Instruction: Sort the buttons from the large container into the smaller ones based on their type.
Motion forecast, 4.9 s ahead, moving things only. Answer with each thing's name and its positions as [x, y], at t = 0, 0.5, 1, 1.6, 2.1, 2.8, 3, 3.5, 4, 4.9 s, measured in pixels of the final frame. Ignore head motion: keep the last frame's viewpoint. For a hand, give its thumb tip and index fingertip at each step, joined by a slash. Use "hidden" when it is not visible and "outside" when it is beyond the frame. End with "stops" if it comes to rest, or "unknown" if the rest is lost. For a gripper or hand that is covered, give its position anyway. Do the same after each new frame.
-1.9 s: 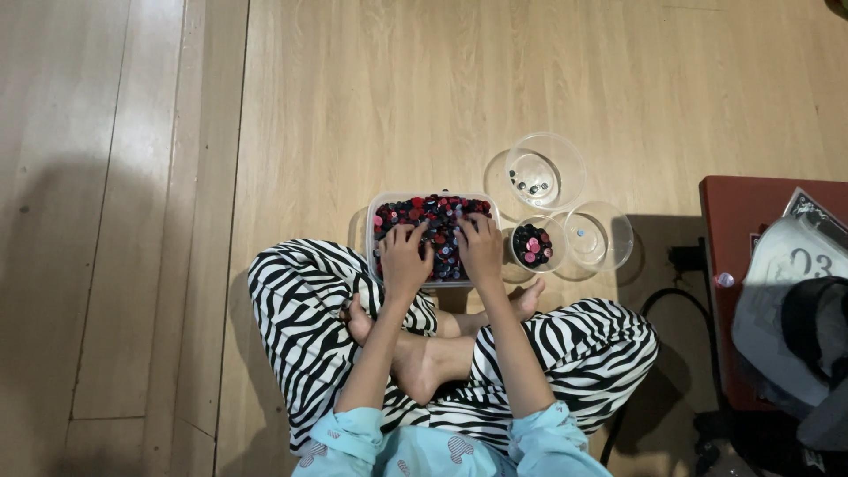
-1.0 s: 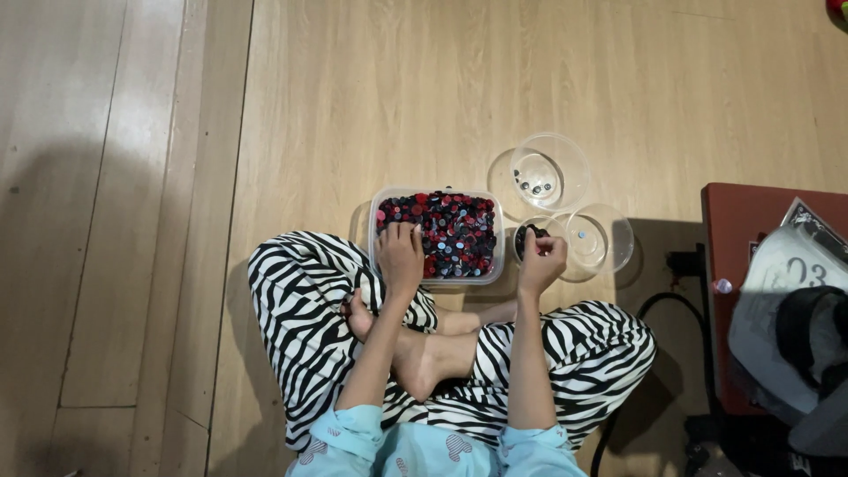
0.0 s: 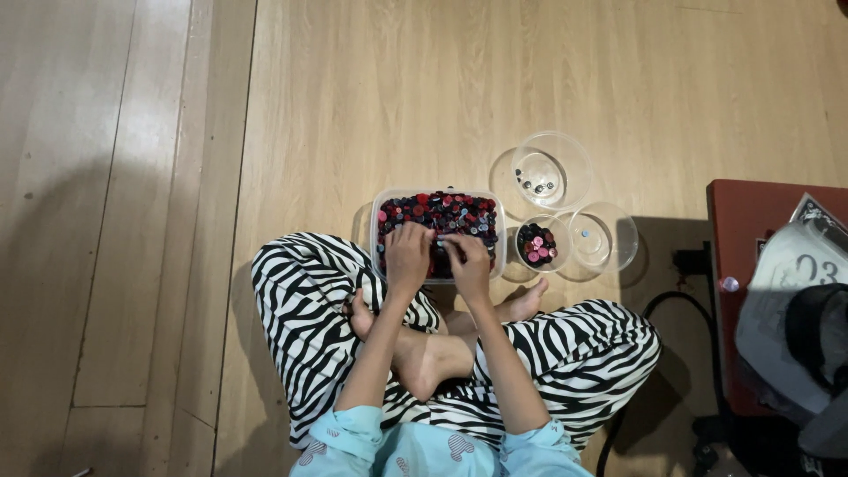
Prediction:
left hand: [432, 231]/[427, 235] [415, 233]/[410, 220] [407, 238]/[411, 225] [409, 235]/[413, 224] [412, 229]/[415, 220] [395, 233]/[404, 217] [396, 232]/[404, 218] [402, 229]/[409, 225] stops
right hand: [444, 244]/[443, 234] [447, 255]/[479, 238] [471, 231]/[467, 227] [487, 239]/[481, 222] [457, 241]/[450, 229] [434, 244]/[436, 242] [463, 235]/[465, 237] [512, 233]/[519, 244] [433, 266]/[432, 260] [468, 241]/[465, 247]

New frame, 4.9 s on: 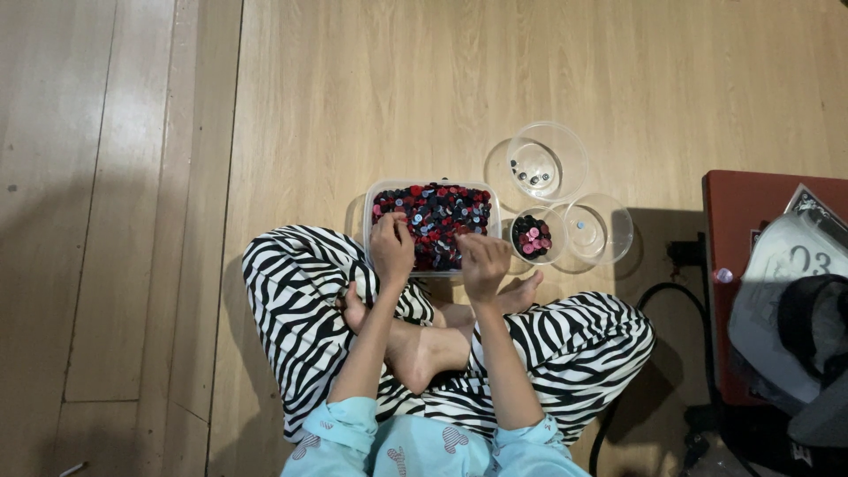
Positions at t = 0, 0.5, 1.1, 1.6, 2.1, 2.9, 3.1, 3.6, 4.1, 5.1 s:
left hand: [400, 224]/[405, 220] [404, 224]/[407, 221] [406, 223]/[408, 221] [405, 223]/[409, 221] [405, 225]/[409, 222] [426, 233]/[425, 218] [420, 234]/[419, 216] [407, 215]/[409, 202] [415, 218]/[417, 211] [436, 241]/[431, 249]
right hand: [465, 234]/[462, 239] [541, 241]/[545, 237] [542, 233]/[545, 236] [542, 234]/[556, 221] [474, 244]/[478, 236] [525, 230]/[531, 223] [509, 230]/[513, 224] [471, 245]/[475, 242] [522, 229]/[525, 221] [446, 242]/[439, 234]

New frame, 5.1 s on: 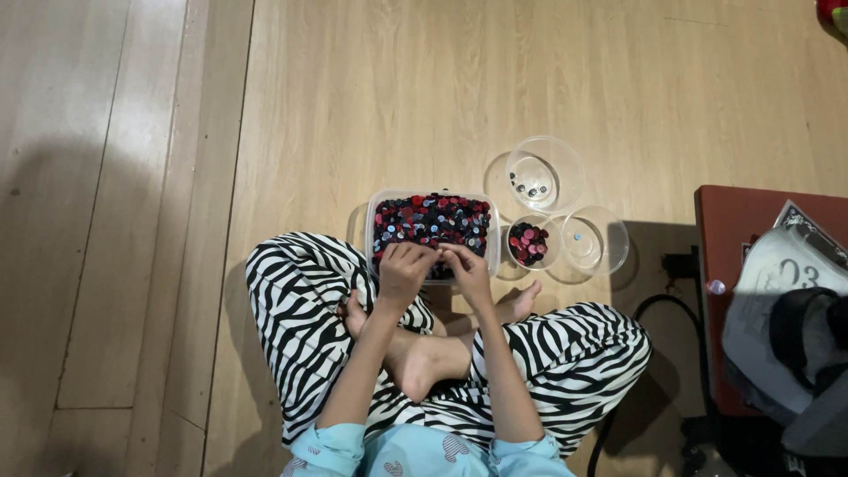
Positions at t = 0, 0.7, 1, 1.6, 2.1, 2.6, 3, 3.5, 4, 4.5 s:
left hand: [436, 250]/[431, 258] [395, 250]/[390, 217] [409, 228]/[404, 211] [418, 223]/[411, 222] [433, 252]/[435, 251] [403, 233]/[388, 209] [407, 231]/[387, 205] [405, 230]/[412, 222] [429, 247]/[433, 233] [403, 233]/[406, 224]
right hand: [445, 252]/[438, 244] [558, 249]/[566, 244] [544, 250]/[559, 244] [443, 255]/[437, 248] [438, 257]/[435, 247] [466, 242]/[466, 242] [551, 243]/[534, 254] [490, 238]/[483, 242] [444, 254]/[439, 241] [524, 241]/[507, 255]

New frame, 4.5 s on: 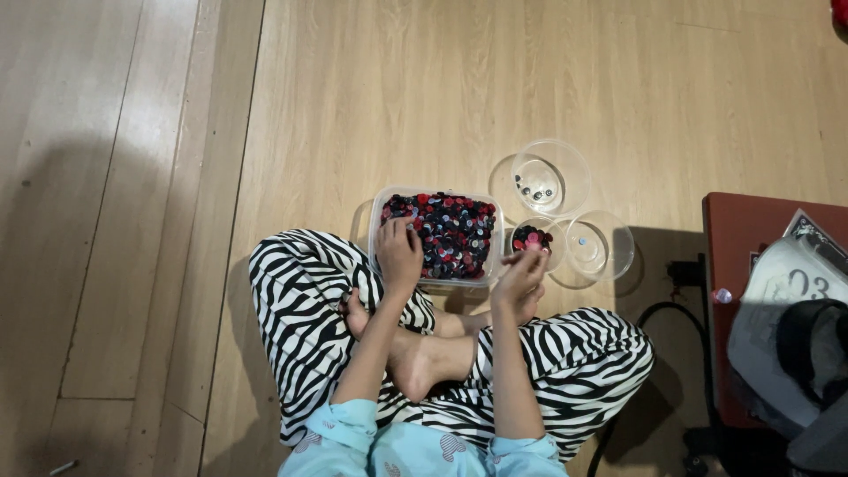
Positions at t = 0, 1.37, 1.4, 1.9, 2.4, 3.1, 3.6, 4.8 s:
left hand: [411, 233]/[414, 224] [435, 239]/[437, 238] [430, 237]/[432, 236] [411, 233]/[416, 232] [411, 232]/[416, 228] [413, 235]/[420, 234] [413, 235]/[418, 222] [450, 240]/[452, 226]
right hand: [533, 243]/[515, 258] [464, 245]/[465, 242] [471, 243]/[472, 241] [543, 244]/[550, 246] [520, 306]/[516, 309] [447, 289]/[455, 278] [451, 259]/[447, 253] [456, 249]/[454, 239]

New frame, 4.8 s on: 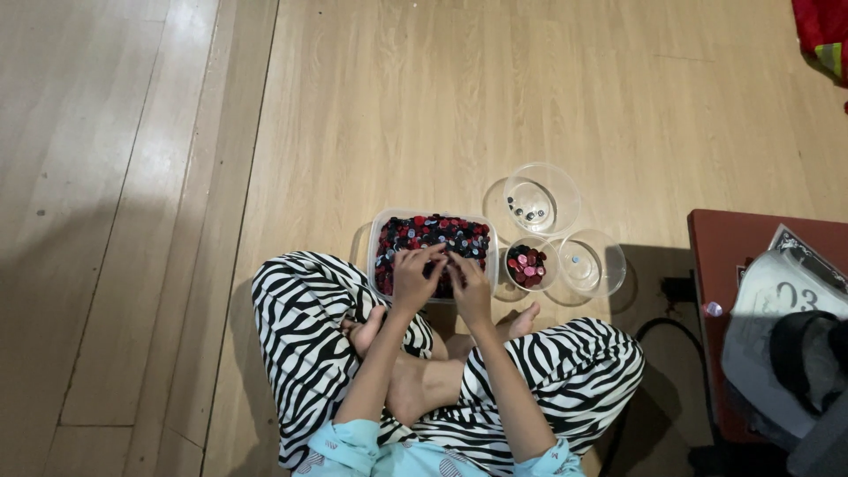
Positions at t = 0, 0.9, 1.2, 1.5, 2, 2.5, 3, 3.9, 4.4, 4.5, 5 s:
light blue button: [447, 254] [586, 277] stops
light blue button: hidden hidden hidden hidden [440, 259] [524, 260] [583, 272] [589, 258] stops
light blue button: hidden hidden hidden hidden hidden hidden hidden hidden [425, 244] [433, 245] [526, 260]
left hand: [444, 260]/[446, 246] [426, 261]/[427, 252] [425, 258]/[424, 248] [426, 257]/[424, 252] [441, 258]/[440, 260] [402, 257]/[401, 233] [409, 257]/[407, 242] [404, 259]/[393, 236] [425, 258]/[427, 240] [436, 262]/[437, 243] [421, 255]/[420, 255]
right hand: [449, 268]/[447, 258] [580, 279]/[599, 278] [541, 263]/[560, 254] [468, 264]/[461, 254] [443, 267]/[444, 261] [506, 257]/[499, 266] [585, 271]/[577, 274] [465, 261]/[461, 253] [460, 262]/[455, 254] [455, 262]/[451, 253] [513, 256]/[510, 255]

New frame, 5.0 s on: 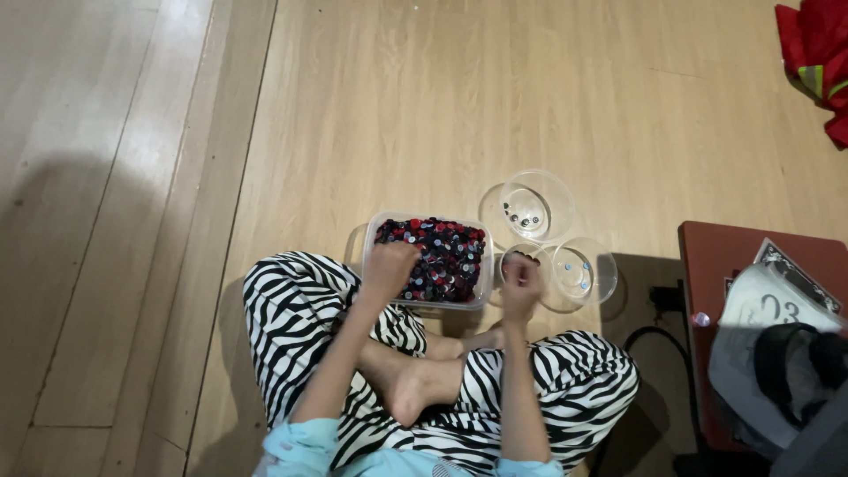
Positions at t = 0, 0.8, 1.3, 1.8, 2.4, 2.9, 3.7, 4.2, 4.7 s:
light blue button: [525, 266] [578, 267] stops
light blue button: hidden [402, 257] [431, 275] [525, 265] [576, 276] [567, 276] stops
light blue button: hidden hidden hidden hidden hidden hidden [501, 256] [573, 277] [576, 261]
left hand: [419, 258]/[418, 258] [405, 262]/[402, 257] [432, 282]/[426, 281] [390, 253]/[386, 248] [392, 257]/[388, 256] [405, 246]/[395, 254] [396, 253]/[394, 253] [406, 265]/[405, 261] [395, 262]/[394, 256]
right hand: [511, 262]/[509, 261] [508, 265]/[508, 263] [430, 284]/[430, 276] [511, 261]/[514, 264] [582, 277]/[589, 281] [463, 263]/[463, 257] [493, 257]/[495, 255] [563, 277]/[578, 276] [506, 261]/[516, 253]

